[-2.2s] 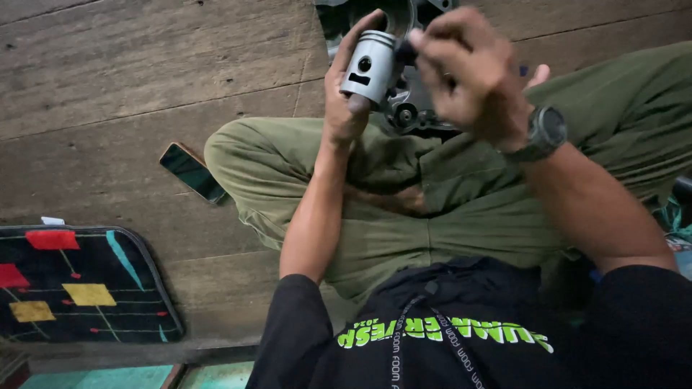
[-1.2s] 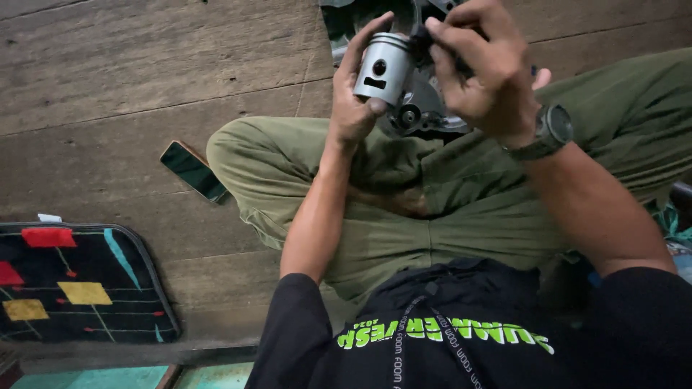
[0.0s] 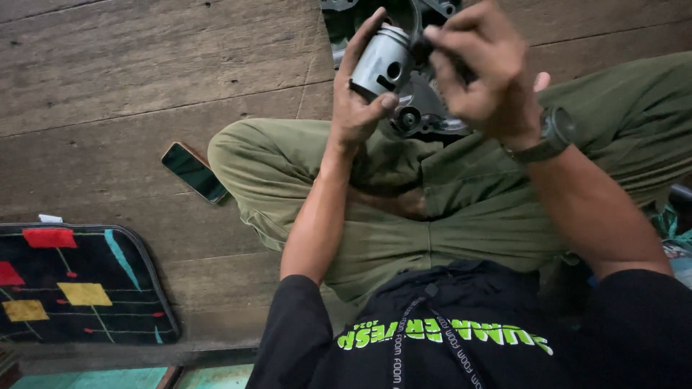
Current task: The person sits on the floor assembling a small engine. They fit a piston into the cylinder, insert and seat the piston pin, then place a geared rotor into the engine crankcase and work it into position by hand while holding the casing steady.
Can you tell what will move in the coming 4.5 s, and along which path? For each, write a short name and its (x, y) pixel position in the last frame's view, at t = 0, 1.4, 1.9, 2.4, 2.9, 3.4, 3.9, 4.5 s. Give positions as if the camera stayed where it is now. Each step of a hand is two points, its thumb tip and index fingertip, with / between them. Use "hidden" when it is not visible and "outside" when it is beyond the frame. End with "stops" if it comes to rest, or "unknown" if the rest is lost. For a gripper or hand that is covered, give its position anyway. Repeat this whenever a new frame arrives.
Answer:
blue-handled small brush: (454, 63) (447, 75) (459, 59) (465, 56) (447, 78) (447, 75) (461, 58) (446, 78)
left hand: (395, 104)/(376, 24) (404, 102)/(382, 24) (407, 101)/(382, 23) (410, 101)/(381, 20) (413, 101)/(382, 19) (415, 101)/(380, 19) (403, 97)/(376, 23) (408, 100)/(380, 25)
right hand: (440, 55)/(434, 37) (431, 77)/(424, 62) (441, 56)/(436, 39) (449, 47)/(443, 32) (430, 79)/(423, 64) (432, 71)/(426, 57) (441, 53)/(436, 39) (422, 75)/(420, 57)

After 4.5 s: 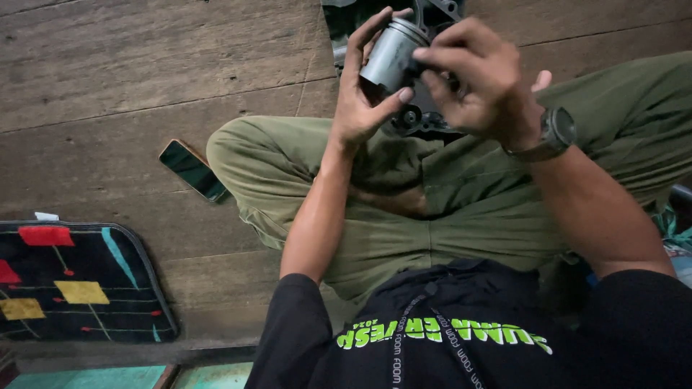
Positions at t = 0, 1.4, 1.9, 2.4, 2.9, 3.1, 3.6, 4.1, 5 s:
blue-handled small brush: (449, 76) (461, 64) (469, 52) (469, 65) (466, 65) (468, 53) (468, 63) (475, 56) (474, 58)
left hand: (410, 98)/(383, 21) (418, 96)/(382, 18) (408, 89)/(383, 21) (405, 85)/(387, 21) (411, 82)/(387, 18) stops
right hand: (424, 73)/(423, 54) (438, 57)/(435, 39) (445, 48)/(444, 30) (422, 70)/(421, 50) (423, 68)/(424, 50) (444, 49)/(443, 34) (424, 71)/(423, 50) (432, 59)/(429, 42) (431, 62)/(427, 45)

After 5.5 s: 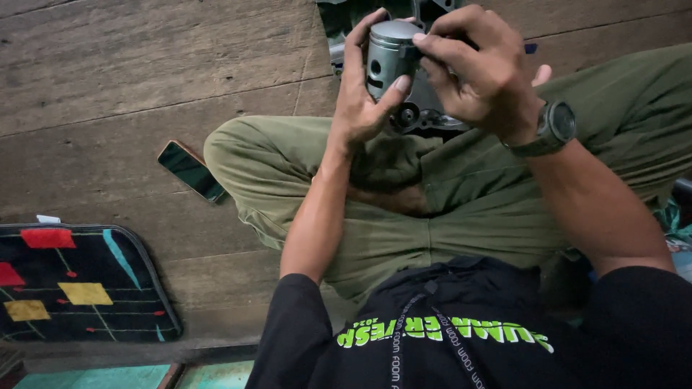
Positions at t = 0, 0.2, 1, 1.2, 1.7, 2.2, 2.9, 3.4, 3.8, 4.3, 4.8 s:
silver metal piston: (393, 59) (384, 58) (392, 56) (393, 58) (395, 63) (387, 67) (396, 65) (394, 70) stops
blue-handled small brush: (469, 51) (471, 41) (480, 42) (475, 44) (472, 47) (469, 44) (473, 47) (477, 38) (481, 34) (480, 35) (472, 44)
left hand: (406, 85)/(376, 21) (394, 85)/(373, 21) (396, 81)/(381, 12) (402, 83)/(381, 13) (394, 89)/(388, 19) (381, 78)/(394, 20) (389, 70)/(391, 24) (372, 69)/(400, 31) (373, 77)/(394, 33) (364, 61)/(401, 27) (364, 58)/(403, 35)
right hand: (427, 56)/(420, 41) (437, 49)/(431, 35) (438, 47)/(432, 32) (436, 56)/(428, 42) (423, 65)/(418, 54) (429, 63)/(424, 51) (427, 69)/(416, 54) (437, 60)/(425, 49) (438, 58)/(429, 45) (439, 57)/(425, 45) (426, 72)/(414, 58)

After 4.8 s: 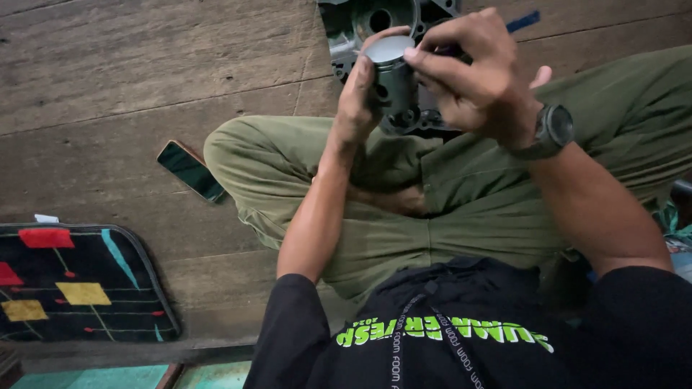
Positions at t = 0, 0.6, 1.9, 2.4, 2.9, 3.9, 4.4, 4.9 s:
silver metal piston: (393, 73) (387, 75) (386, 76) (392, 77) (389, 74) (390, 60) (388, 60) (365, 57)
blue-handled small brush: (469, 44) (473, 35) (464, 40) (466, 47) (470, 29) (474, 41) (464, 55) (484, 22)
left hand: (361, 59)/(400, 35) (350, 67)/(392, 40) (345, 58)/(397, 36) (350, 54)/(396, 40) (372, 96)/(395, 34) (421, 93)/(396, 28) (417, 94)/(391, 29) (390, 89)/(359, 22)
right hand: (423, 73)/(411, 58) (434, 60)/(418, 48) (426, 68)/(415, 55) (423, 77)/(408, 62) (429, 51)/(416, 39) (435, 75)/(413, 66) (427, 78)/(414, 64) (471, 30)/(459, 15)

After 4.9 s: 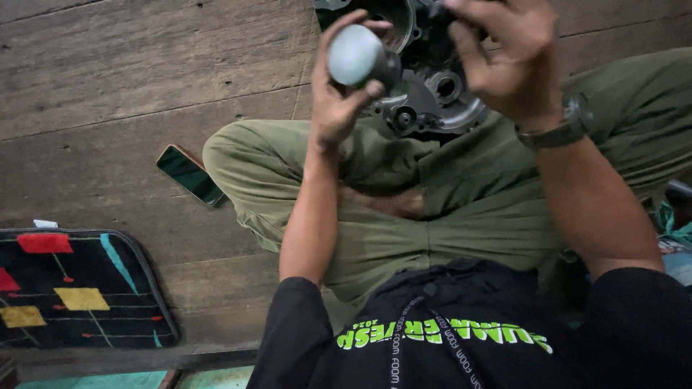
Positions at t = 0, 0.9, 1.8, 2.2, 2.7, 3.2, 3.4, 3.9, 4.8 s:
silver metal piston: (362, 58) (293, 36) (301, 41) stops
blue-handled small brush: (481, 24) (454, 56) (448, 96) (443, 94) (440, 98) (452, 86) (470, 57) (473, 44) (458, 54)
metal shaft with toothed sector gear: (403, 117) (403, 117) (408, 114) (405, 114) (401, 115) (419, 99) (431, 74) (432, 60) (392, 65)
left hand: (387, 90)/(357, 23) (316, 38)/(273, 15) (357, 74)/(324, 34) (390, 133)/(389, 52) (396, 132)/(386, 53) (395, 134)/(388, 49) (402, 135)/(383, 40) (411, 88)/(414, 65) (392, 78)/(388, 57)
right hand: (468, 32)/(456, 16) (431, 72)/(450, 52) (405, 130)/(408, 95) (407, 128)/(407, 99) (404, 126)/(406, 101) (419, 108)/(423, 79) (434, 79)/(446, 51) (433, 61)/(441, 43) (419, 69)/(433, 26)

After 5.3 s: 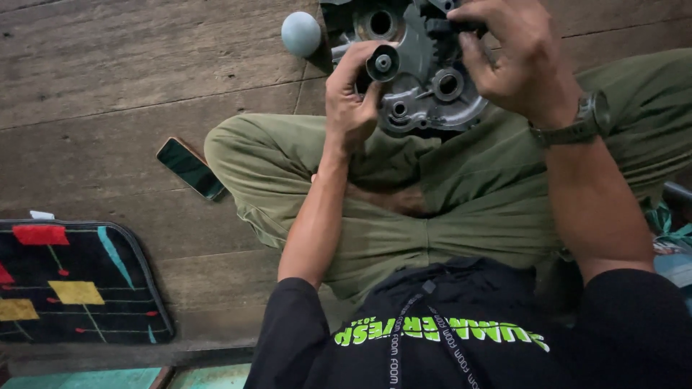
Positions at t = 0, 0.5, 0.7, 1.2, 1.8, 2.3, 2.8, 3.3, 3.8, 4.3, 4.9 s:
blue-handled small brush: (467, 26) (460, 45) (465, 48) (450, 55) (460, 50) (467, 53) (455, 68) (465, 57) (459, 60) (452, 73) (470, 59)
metal shaft with toothed sector gear: (391, 63) (390, 67) (394, 70) (399, 65) (406, 74) (407, 77) (407, 79) (404, 79) (401, 77) (402, 78) (400, 83)
left hand: (385, 75)/(386, 50) (379, 68)/(389, 54) (375, 67)/(391, 50) (375, 70)/(396, 41) stops
right hand: (475, 38)/(466, 23) (462, 53)/(458, 38) (454, 61)/(445, 44) (451, 68)/(444, 55) (462, 60)/(453, 55) (464, 68)/(455, 61) (456, 82)/(453, 73) (462, 65)/(456, 60) (460, 72)/(454, 64) (446, 91)/(439, 81) (456, 75)/(456, 69)

